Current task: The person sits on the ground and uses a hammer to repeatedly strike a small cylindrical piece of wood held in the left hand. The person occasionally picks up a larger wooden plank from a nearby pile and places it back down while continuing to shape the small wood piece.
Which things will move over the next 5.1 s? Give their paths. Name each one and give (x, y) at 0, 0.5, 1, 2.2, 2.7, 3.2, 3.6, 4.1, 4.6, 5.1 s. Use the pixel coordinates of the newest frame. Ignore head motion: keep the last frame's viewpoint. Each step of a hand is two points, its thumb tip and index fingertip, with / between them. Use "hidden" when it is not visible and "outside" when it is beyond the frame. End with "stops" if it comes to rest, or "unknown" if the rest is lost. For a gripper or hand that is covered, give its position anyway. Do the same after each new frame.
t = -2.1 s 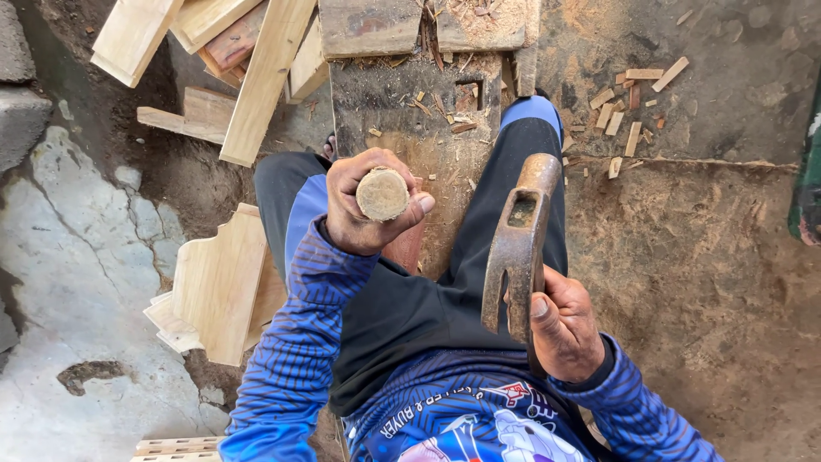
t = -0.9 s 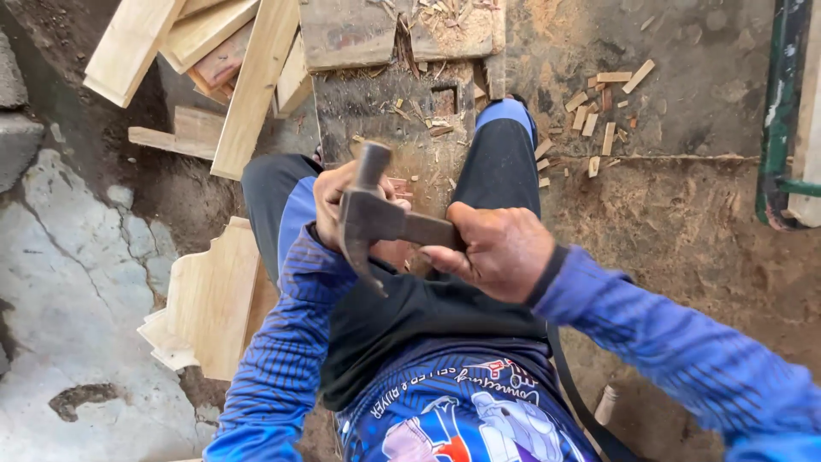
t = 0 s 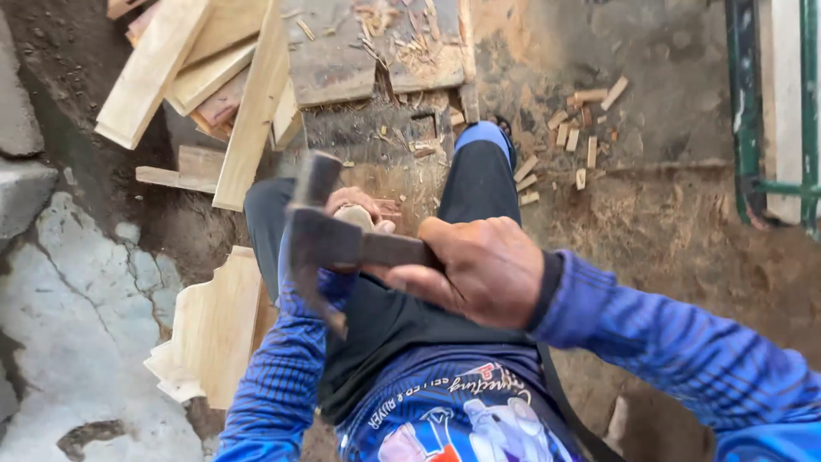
claw hammer: (366, 248) (370, 252) (519, 250) (507, 227) (502, 227) (501, 229) (503, 228) (503, 229) (503, 232) (494, 224)
wooden-handled chisel: (353, 219) (355, 217) (345, 175) (380, 192) stops
left hand: (391, 225)/(376, 212) (387, 235)/(370, 227) (397, 168)/(373, 159) (419, 191)/(403, 186) stops
right hand: (402, 286)/(441, 264) (401, 292)/(432, 270) (501, 276)/(506, 266) (506, 261)/(508, 221) (500, 262)/(500, 220) (499, 263)/(498, 223) (502, 265)/(501, 224) (503, 265)/(501, 226) (503, 267)/(501, 230) (502, 261)/(501, 215)

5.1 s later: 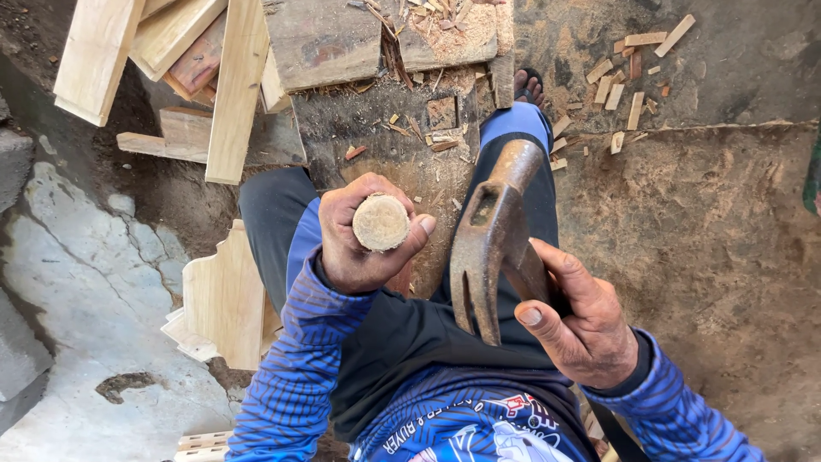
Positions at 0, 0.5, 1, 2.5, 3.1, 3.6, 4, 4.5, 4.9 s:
claw hammer: (518, 259) (459, 265) (434, 343) (475, 342) (486, 266) (474, 267) (458, 373) (409, 297) (511, 246)
wooden-handled chisel: (381, 223) (373, 233) hidden (334, 224) (366, 228) (353, 228) (355, 229) stops
left hand: (427, 222)/(407, 217) (426, 246)/(408, 221) (418, 248)/(397, 243) (371, 219)/(367, 198) (414, 234)/(393, 214) (407, 236)/(400, 196) (408, 247)/(390, 236) (388, 255)/(381, 246) (413, 230)/(394, 218)
right hand: (525, 311)/(528, 245) (490, 323)/(481, 255) (471, 384)/(456, 325) (504, 396)/(512, 341) (513, 328)/(519, 253) (509, 331)/(516, 248) (478, 389)/(464, 344) (453, 334)/(428, 286) (530, 304)/(537, 236)

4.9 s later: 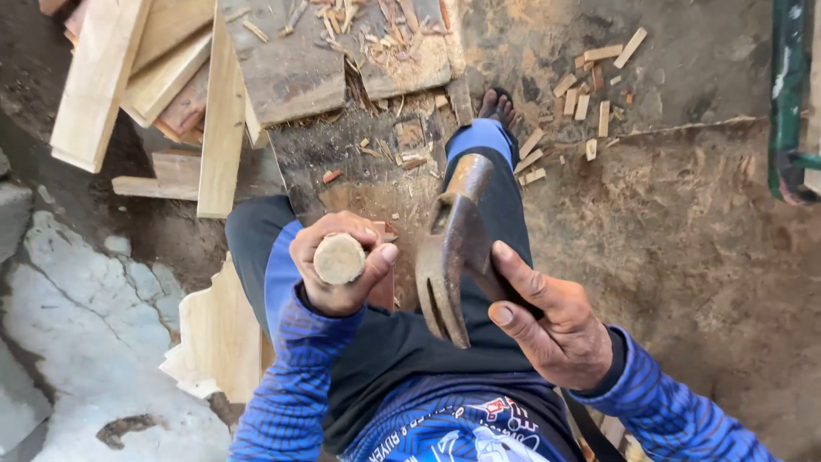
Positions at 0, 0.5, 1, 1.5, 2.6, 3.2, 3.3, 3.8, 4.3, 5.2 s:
claw hammer: (478, 261) (472, 260) (400, 292) (404, 344) (537, 273) (534, 280) (536, 276) (505, 249) (511, 257) (526, 284)
wooden-handled chisel: (340, 258) (356, 257) hidden hidden (511, 302) (510, 306) (510, 305) (476, 303) (351, 255) (341, 235)
reddish wooden plank: (384, 282) (384, 282) hidden hidden (348, 265) (317, 207) (317, 213) (357, 286) stops
left hand: (390, 253)/(372, 242) (402, 252)/(387, 244) (394, 265)/(387, 253) (398, 288)/(385, 276) (385, 277)/(302, 230) (332, 228)/(283, 188) (345, 239)/(284, 202) (491, 380)/(481, 334) (423, 268)/(397, 257) (391, 239)/(366, 231)
right hand: (501, 314)/(499, 250) (500, 314)/(498, 248) (444, 335)/(411, 283) (444, 378)/(417, 335) (527, 284)/(516, 276) (527, 288)/(513, 273) (526, 290)/(511, 279) (485, 273)/(476, 274) (486, 279)/(483, 283) (484, 323)/(489, 310)

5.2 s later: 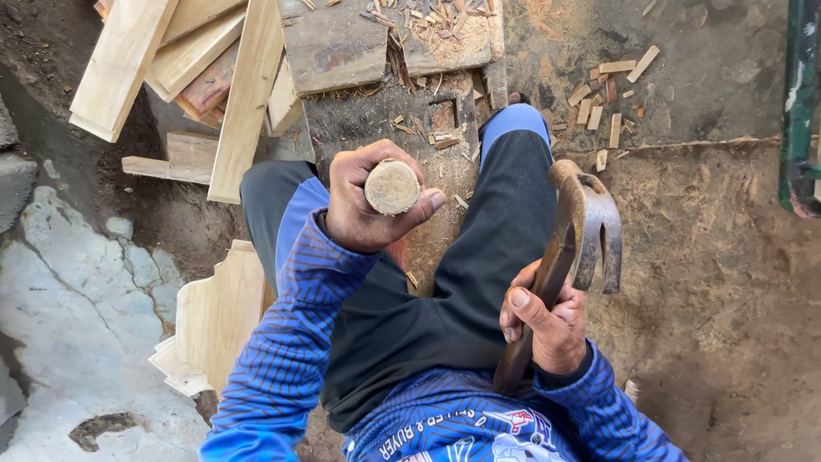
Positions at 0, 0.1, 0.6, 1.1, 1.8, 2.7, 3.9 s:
claw hammer: (559, 254) (556, 261) (534, 294) (501, 248) (438, 235) (429, 242) (520, 250)
wooden-handled chisel: (391, 190) (388, 189) (388, 194) (384, 204) (366, 205) hidden (344, 179)
left hand: (439, 196)/(416, 187) (437, 197)/(414, 187) (436, 200)/(416, 191) (424, 213)/(410, 192) (419, 217)/(411, 192) (401, 203)/(397, 191) (368, 175)/(351, 163)
right hand: (518, 292)/(521, 282) (515, 302)/(520, 286) (496, 335)/(497, 307) (516, 305)/(507, 265) (464, 273)/(499, 253) (453, 284)/(492, 263) (526, 298)/(538, 298)

